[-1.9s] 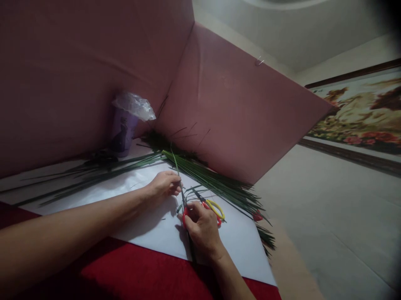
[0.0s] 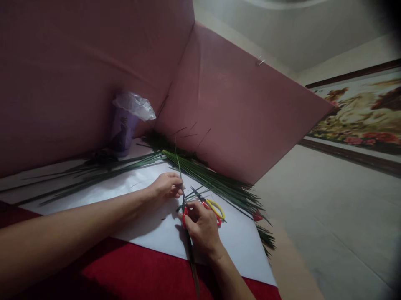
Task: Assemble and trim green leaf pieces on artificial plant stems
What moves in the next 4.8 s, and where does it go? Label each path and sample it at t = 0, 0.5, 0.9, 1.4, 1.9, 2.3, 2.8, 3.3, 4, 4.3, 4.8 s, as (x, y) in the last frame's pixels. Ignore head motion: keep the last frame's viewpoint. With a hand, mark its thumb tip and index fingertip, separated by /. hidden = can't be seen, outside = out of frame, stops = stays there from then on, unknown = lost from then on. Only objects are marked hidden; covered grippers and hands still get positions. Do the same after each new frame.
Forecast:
long green leaf blade: (186, 218) (187, 226) (187, 229) (188, 231) (188, 231) stops

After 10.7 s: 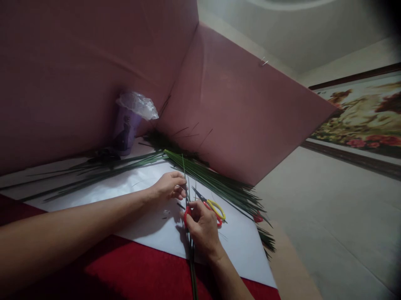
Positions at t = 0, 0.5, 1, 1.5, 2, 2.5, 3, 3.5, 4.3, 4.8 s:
long green leaf blade: (190, 240) (191, 241) (191, 242) (192, 243) (192, 244) (192, 245) (193, 246) (193, 247) stops

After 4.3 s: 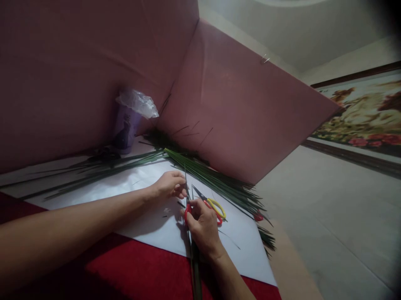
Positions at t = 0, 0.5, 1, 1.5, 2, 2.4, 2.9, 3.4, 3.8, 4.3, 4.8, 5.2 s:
left hand: (188, 182)/(186, 181) (188, 182)/(186, 181) (187, 180)/(184, 179) (189, 181)/(185, 180) (189, 180)/(185, 179) (188, 182)/(186, 181) (189, 185)/(187, 186) (189, 188)/(187, 188) (188, 191)/(189, 192) (188, 192)/(188, 193) (188, 195)/(188, 196) (188, 195)/(188, 197)

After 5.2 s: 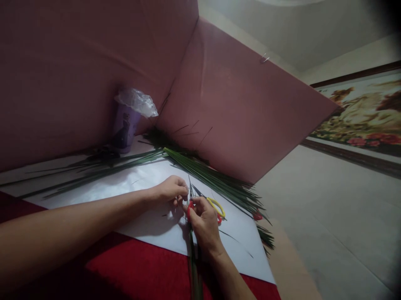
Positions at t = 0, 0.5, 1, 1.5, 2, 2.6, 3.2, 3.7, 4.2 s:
small red-handled scissors: (190, 203) (191, 202) (198, 200) (190, 204) (192, 205) (194, 203) (193, 204) (190, 205) (198, 201)
right hand: (187, 206)/(189, 206) (186, 204)/(188, 204) (195, 199)/(196, 199) (185, 206)/(189, 207) (186, 206)/(190, 207) (188, 204)/(192, 204) (188, 205)/(190, 204) (185, 207)/(189, 208) (195, 201)/(195, 199)

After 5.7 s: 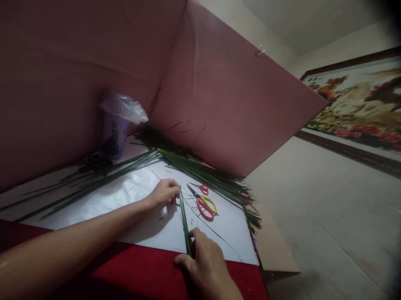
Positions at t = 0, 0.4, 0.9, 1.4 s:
long green leaf blade: (189, 247) (204, 229) (188, 191) (185, 192)
left hand: (179, 191)/(179, 191) (177, 178)/(176, 178) (189, 188)/(188, 198) (190, 193)/(187, 199)
right hand: (182, 252)/(188, 241) (197, 224)/(197, 222) (194, 168)/(195, 168) (192, 177)/(189, 185)

